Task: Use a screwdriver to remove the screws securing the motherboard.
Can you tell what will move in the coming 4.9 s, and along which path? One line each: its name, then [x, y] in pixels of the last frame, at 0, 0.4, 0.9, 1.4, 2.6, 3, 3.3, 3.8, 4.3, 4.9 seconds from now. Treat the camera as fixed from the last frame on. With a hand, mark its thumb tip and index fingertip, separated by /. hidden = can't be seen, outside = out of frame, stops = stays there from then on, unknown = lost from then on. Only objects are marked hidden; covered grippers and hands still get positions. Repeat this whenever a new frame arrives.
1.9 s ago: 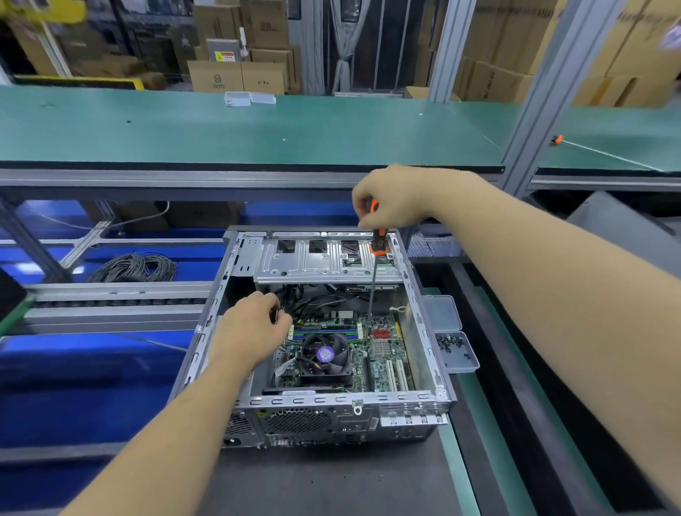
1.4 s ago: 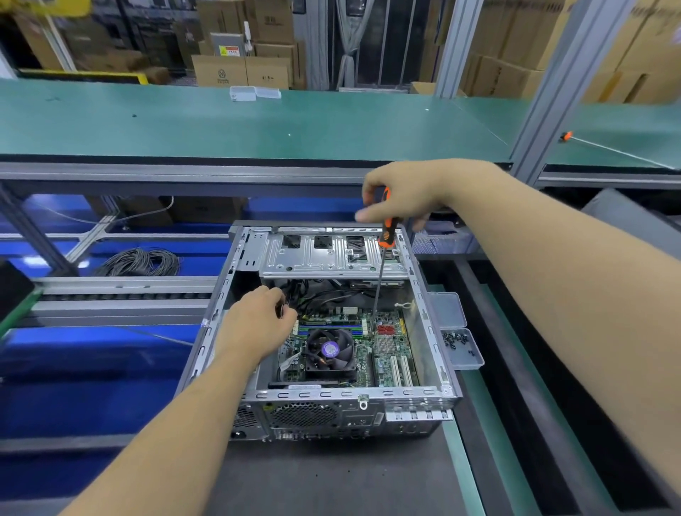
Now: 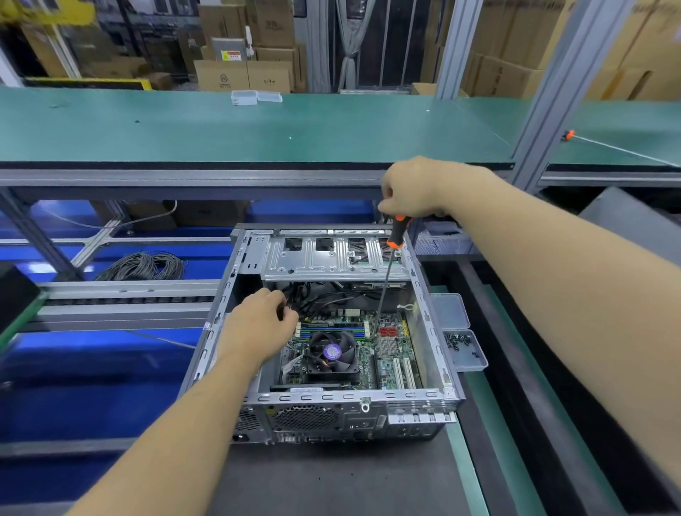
orange and black long screwdriver: [394, 246] [384, 249] [386, 245] [394, 247] [386, 245] [392, 236] [414, 225] [450, 219] [442, 220] [424, 246]
left hand: [288, 308]/[283, 316] [289, 307]/[284, 316] [288, 306]/[284, 314] [288, 307]/[284, 313] [288, 308]/[284, 313] [286, 312]/[286, 307] [365, 334]/[354, 312] [379, 333]/[371, 338] [348, 295]/[348, 305] [325, 322]/[328, 333]
right hand: [384, 209]/[400, 211] [371, 227]/[365, 217] [364, 203]/[394, 211] [369, 224]/[401, 216] [374, 223]/[376, 216] [380, 205]/[385, 202] [404, 194]/[411, 188] [455, 186]/[463, 184] [433, 185]/[444, 183] [412, 218]/[418, 218]

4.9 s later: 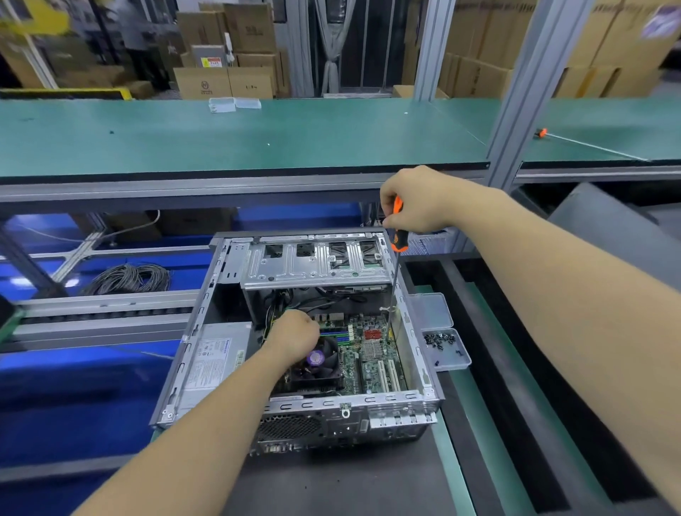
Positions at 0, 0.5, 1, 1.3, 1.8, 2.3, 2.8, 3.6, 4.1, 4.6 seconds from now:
orange and black long screwdriver: [399, 249] [402, 248] [397, 250] [395, 250] [395, 252] [390, 255] [383, 258] [392, 257] [387, 255] [389, 250]
left hand: [307, 328]/[310, 339] [266, 312]/[256, 328] [260, 313]/[251, 331] stops
right hand: [386, 222]/[392, 221] [391, 218]/[397, 218] [385, 221]/[390, 222] [384, 221]/[388, 222] [382, 223]/[387, 223] [374, 224]/[389, 227] [374, 240]/[370, 230] [362, 218]/[396, 217] [370, 240]/[378, 223] [373, 219]/[391, 221]

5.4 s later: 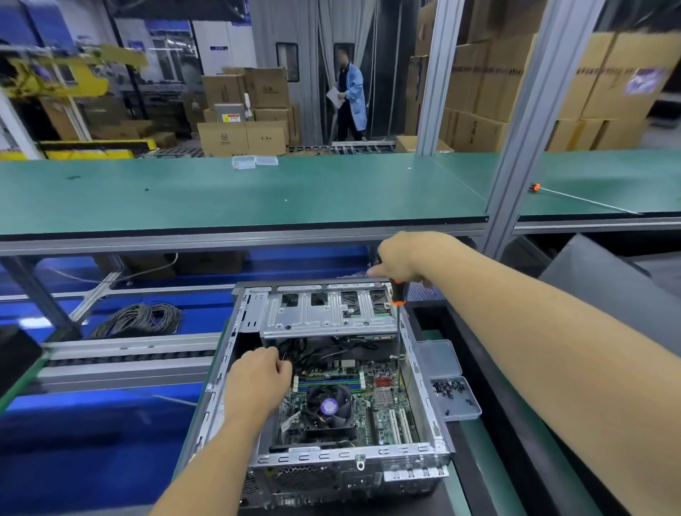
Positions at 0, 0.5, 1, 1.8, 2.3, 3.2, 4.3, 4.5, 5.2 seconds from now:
left hand: [278, 366]/[269, 381] [279, 367]/[269, 380] [278, 365]/[269, 380] [278, 366]/[269, 380] [277, 365]/[269, 379] [278, 364]/[270, 379] [287, 360]/[281, 376] stops
right hand: [373, 276]/[400, 274] [365, 282]/[394, 280] [374, 294]/[372, 283] [363, 282]/[385, 278] [375, 297]/[374, 287] [386, 285]/[388, 278] [388, 279]/[387, 280] stops

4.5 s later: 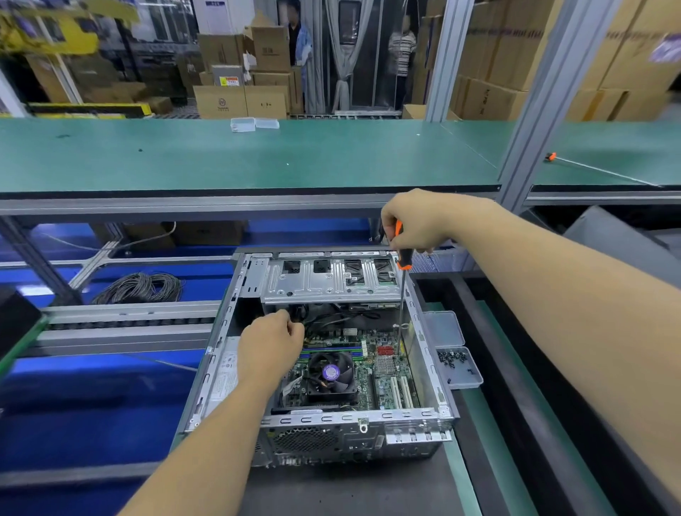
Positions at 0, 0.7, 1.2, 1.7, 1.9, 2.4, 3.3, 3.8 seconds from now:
right hand: [396, 241]/[397, 241] [398, 241]/[400, 241] [398, 243]/[399, 242] [393, 245]/[399, 244] [378, 248]/[397, 237] [399, 247]/[403, 245] [392, 242]/[405, 242] [374, 254]/[399, 243]

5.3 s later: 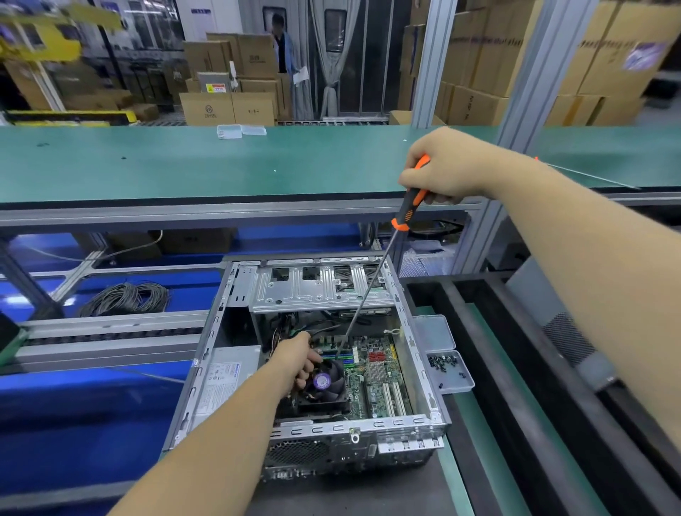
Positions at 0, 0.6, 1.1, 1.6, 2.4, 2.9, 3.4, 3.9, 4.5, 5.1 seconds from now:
orange and black long screwdriver: [399, 227] [381, 220] [390, 166] [447, 323] [455, 354] [461, 353] [460, 349] [445, 317] [443, 370] [450, 360]
open desktop computer case: [313, 359] [313, 359] [313, 359] [317, 360] [318, 358] [313, 364] [311, 364] [302, 371] stops
left hand: [306, 339]/[320, 365] [299, 346]/[298, 360] [296, 318]/[301, 337] [238, 326]/[232, 337] [241, 338]/[224, 364] [241, 330]/[225, 358] [239, 342]/[219, 371] [229, 372]/[224, 389] [222, 318]/[217, 323] [219, 294]/[207, 310]
right hand: [403, 179]/[410, 189] [389, 173]/[395, 180] [378, 88]/[385, 104] [389, 304]/[394, 298] [406, 337]/[413, 337] [413, 329]/[421, 335] [408, 341]/[420, 343] [408, 319]/[407, 318] [409, 349]/[409, 341] [413, 348]/[409, 332]

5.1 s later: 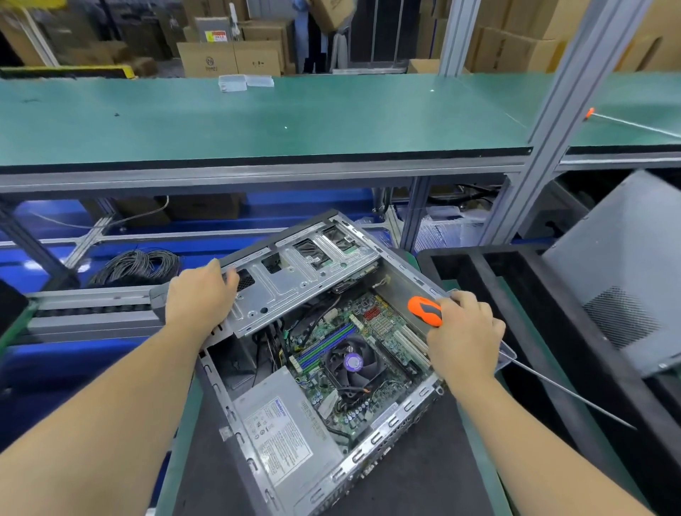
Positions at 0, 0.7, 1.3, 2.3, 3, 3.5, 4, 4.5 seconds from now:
orange and black long screwdriver: [490, 347] [322, 170] [301, 234] [295, 273] [291, 276] [288, 278] [272, 290] [264, 295]
left hand: [228, 271]/[217, 289] [253, 309]/[247, 317] [250, 310]/[243, 322] [249, 310]/[242, 314] [249, 309]/[243, 312] [249, 309]/[244, 310] [247, 312]/[241, 320] [249, 313]/[239, 323]
right hand: [446, 333]/[441, 314] [288, 169]/[304, 130] [271, 193]/[280, 129] [276, 238]/[287, 195] [272, 240]/[281, 198] [267, 244]/[276, 200] [247, 262]/[247, 219] [228, 257]/[238, 256]

